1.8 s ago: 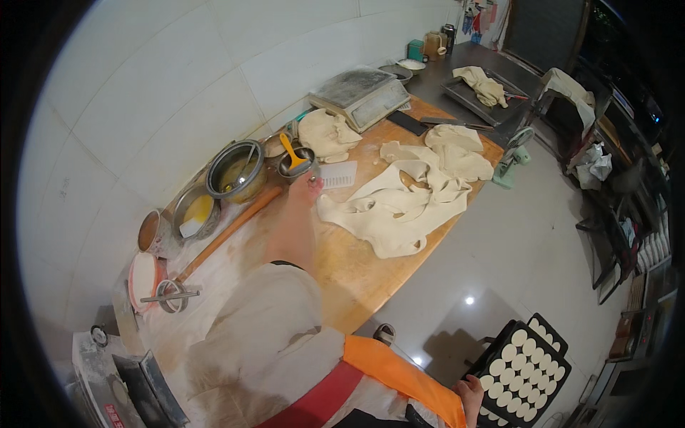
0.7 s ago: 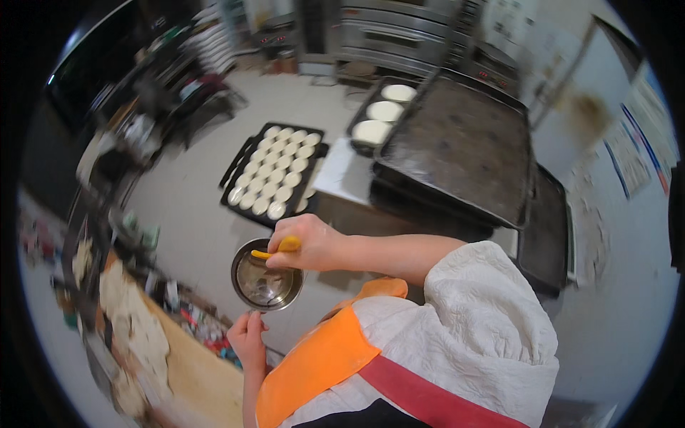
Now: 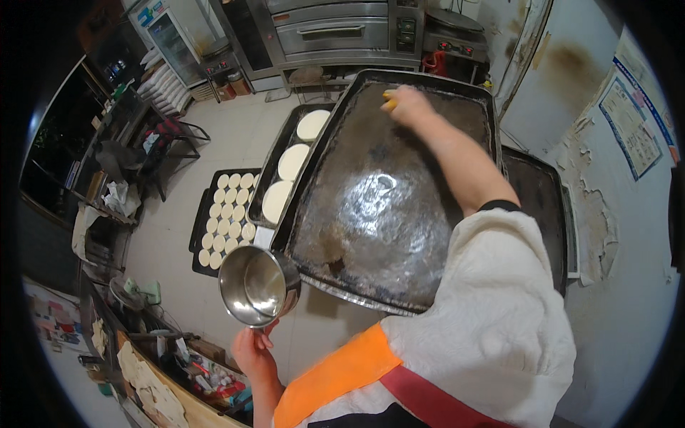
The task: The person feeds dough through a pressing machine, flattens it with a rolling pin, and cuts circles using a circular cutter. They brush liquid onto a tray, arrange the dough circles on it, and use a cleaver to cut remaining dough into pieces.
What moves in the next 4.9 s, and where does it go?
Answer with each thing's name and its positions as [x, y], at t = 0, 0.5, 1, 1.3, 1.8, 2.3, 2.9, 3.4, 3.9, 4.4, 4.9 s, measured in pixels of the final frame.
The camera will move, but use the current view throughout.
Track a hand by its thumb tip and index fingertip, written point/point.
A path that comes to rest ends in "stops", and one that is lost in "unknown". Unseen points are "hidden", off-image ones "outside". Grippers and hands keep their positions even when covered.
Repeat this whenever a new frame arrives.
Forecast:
small steel pot with handle: [258, 285] [234, 288] [217, 333] [214, 354] [180, 425] outside outside stops
yellow-handled brush: [390, 102] [437, 122] [326, 327] [175, 375] [167, 414] outside stops
cleaver: [123, 375] [123, 375] [123, 375] [123, 375] [123, 375] [123, 375] [123, 375] [127, 377] [114, 370] [150, 410] [155, 409]
large dough sheet: [155, 396] [155, 396] [155, 396] [155, 396] [155, 396] [155, 396] [165, 406] [159, 401] [167, 403] [175, 403] [176, 407]
left hand: [244, 331]/[258, 347] [226, 333]/[242, 346] [219, 367]/[232, 376] [228, 370]/[240, 369] outside/[202, 427] outside [189, 414]/[194, 427] [150, 397]/[158, 412] [159, 400]/[164, 410] stops
right hand: [382, 108]/[386, 102] [423, 113]/[431, 116] [363, 293]/[368, 292] [218, 329]/[218, 328] [178, 329]/[179, 323] [164, 372]/[166, 371] [154, 400]/[149, 400] [127, 365]/[123, 366] [118, 363]/[116, 363] [148, 386]/[147, 382] [153, 386]/[154, 382]

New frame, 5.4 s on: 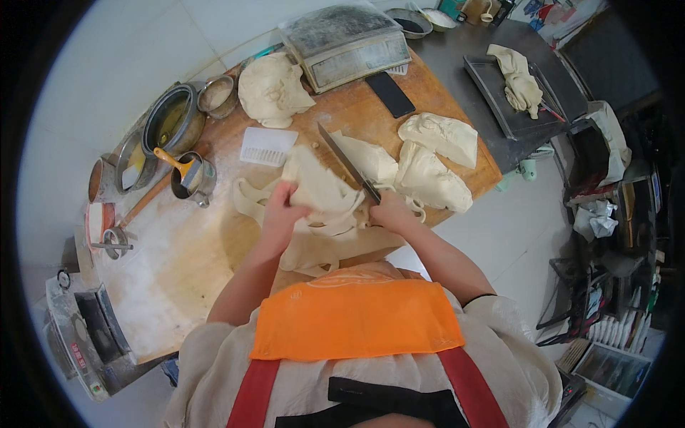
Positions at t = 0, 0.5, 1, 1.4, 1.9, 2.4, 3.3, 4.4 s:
cleaver: [345, 160] [413, 161] [370, 156] [364, 158] [413, 176] [442, 207] [415, 173] [424, 155]
large dough sheet: [316, 214] [334, 222] [329, 219] [322, 210] [324, 217] [353, 221] stops
small dough piece: [369, 160] [381, 166] [365, 165] [363, 166] [383, 172] [383, 172] [376, 168] [415, 171]
left hand: [308, 211]/[300, 194] [370, 170]/[377, 148] [356, 183]/[363, 170] [348, 179]/[354, 168] [344, 250]/[345, 242] [362, 178]/[370, 166] [369, 175]/[354, 170] [415, 193]/[402, 181]
right hand: [376, 208]/[378, 205] [422, 219]/[431, 227] [392, 202]/[402, 197] [383, 201]/[394, 199] [419, 236]/[425, 240] [438, 261]/[442, 266] [422, 215]/[428, 221] [437, 204]/[444, 212]

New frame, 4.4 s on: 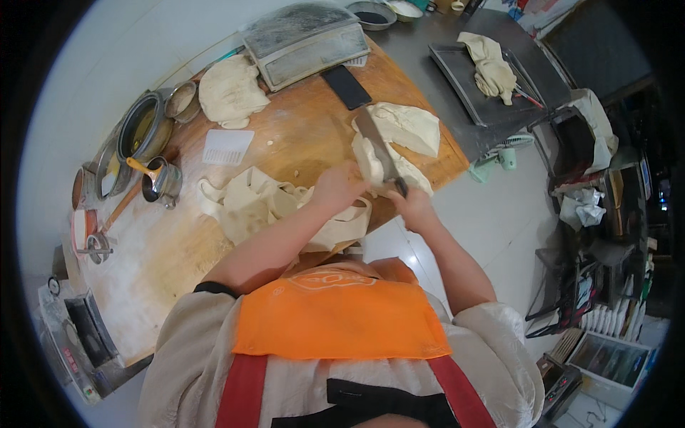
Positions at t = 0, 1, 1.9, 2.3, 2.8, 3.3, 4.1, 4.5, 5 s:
cleaver: [377, 146] [431, 120] [384, 83] [384, 83] [384, 83] [384, 83] [384, 83] hidden hidden
large dough sheet: [280, 212] [283, 209] [274, 205] [274, 218] [252, 222] [251, 223] [258, 228] [175, 314] [125, 332]
left hand: [367, 185]/[354, 173] [296, 253]/[290, 228] [296, 249]/[284, 218] [217, 212]/[197, 209] [230, 214]/[220, 200] [230, 192]/[230, 189] [250, 228]/[242, 219] [180, 301]/[178, 294] [136, 326]/[134, 318]
right hand: [392, 195]/[402, 203] [427, 133]/[437, 133] [340, 126]/[335, 122] [297, 171]/[294, 171] [270, 171]/[268, 165] [311, 215]/[313, 190] [321, 243]/[318, 197] [211, 313]/[196, 282] [145, 323]/[131, 306]

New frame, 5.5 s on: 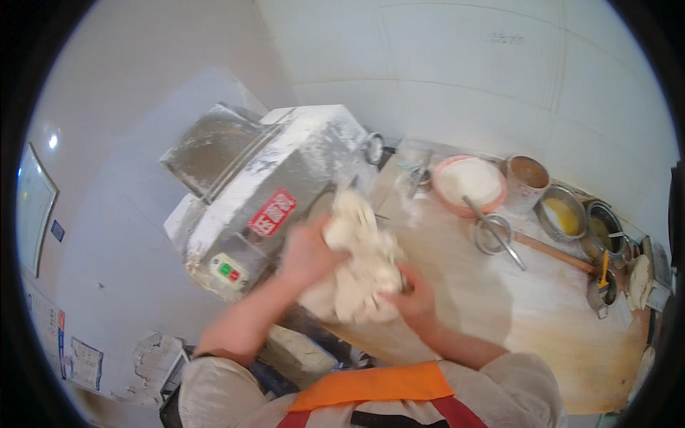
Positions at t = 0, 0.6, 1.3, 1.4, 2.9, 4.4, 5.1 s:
large dough sheet: [356, 262] [224, 156] [247, 144] [243, 145] [332, 236] [366, 268] [377, 276]
left hand: [349, 251]/[338, 221] [203, 148]/[185, 129] [239, 156]/[242, 138] [240, 156]/[243, 138] [258, 174]/[266, 156] [362, 292]/[344, 279] [416, 326]/[416, 323]
right hand: [385, 294]/[396, 266] [246, 297]/[227, 277] [234, 288]/[225, 276] [234, 287]/[225, 275] [349, 239]/[354, 237] [404, 250]/[426, 238] [478, 247]/[489, 230]

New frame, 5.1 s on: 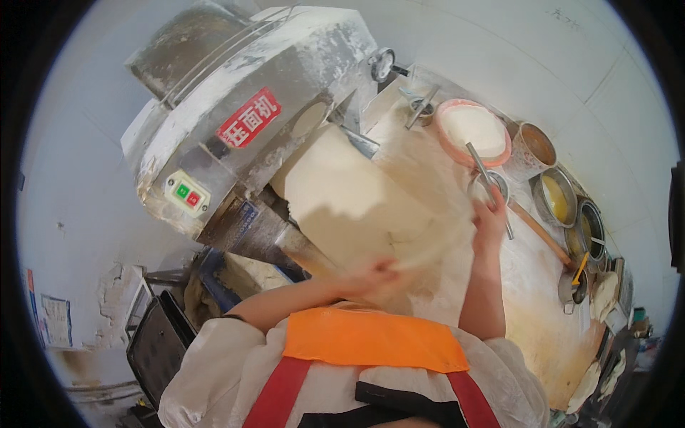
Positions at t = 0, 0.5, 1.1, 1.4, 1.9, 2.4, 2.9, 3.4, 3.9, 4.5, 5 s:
large dough sheet: [359, 209] [337, 190] [371, 221] [350, 200] [393, 259] [387, 203] [400, 256] outside [206, 58] [214, 53] [305, 155]
left hand: [395, 275]/[394, 270] [351, 256]/[341, 229] [340, 247]/[339, 239] [348, 261]/[336, 229] [334, 277]/[336, 265] [356, 215]/[352, 222] [377, 226]/[383, 222] unknown
right hand: [475, 203]/[488, 187] [385, 194]/[393, 185] [456, 192]/[463, 172] [395, 205]/[415, 190] [438, 272]/[451, 246] [418, 215]/[436, 221] [434, 289]/[440, 274] outside [348, 115]/[352, 107] [342, 199]/[343, 204] [307, 155]/[306, 155]

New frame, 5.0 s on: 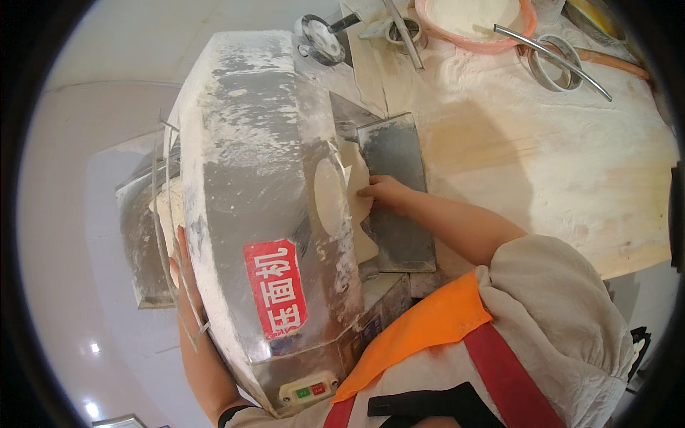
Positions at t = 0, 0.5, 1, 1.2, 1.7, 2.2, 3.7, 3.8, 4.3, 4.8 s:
large dough sheet: [356, 198] [373, 200] [404, 208] [433, 192] [495, 195] [427, 196] [518, 212] [520, 197] [481, 174] [536, 188]
left hand: [177, 239]/[190, 223] [171, 314]/[135, 285] [452, 258]/[413, 239] [497, 240]/[475, 234] [606, 235]/[601, 236] [485, 244]/[448, 237] [540, 293]/[535, 273] [517, 263]/[509, 245] [437, 203]/[425, 207] [513, 214]/[489, 184]
right hand: [357, 192]/[356, 189] [383, 182]/[387, 178] [453, 175]/[455, 165] [502, 164]/[497, 157] [617, 124]/[612, 115] [462, 139]/[467, 111] [594, 141]/[589, 111] [563, 111]/[555, 86] [535, 148]/[545, 146] [560, 52]/[556, 46]

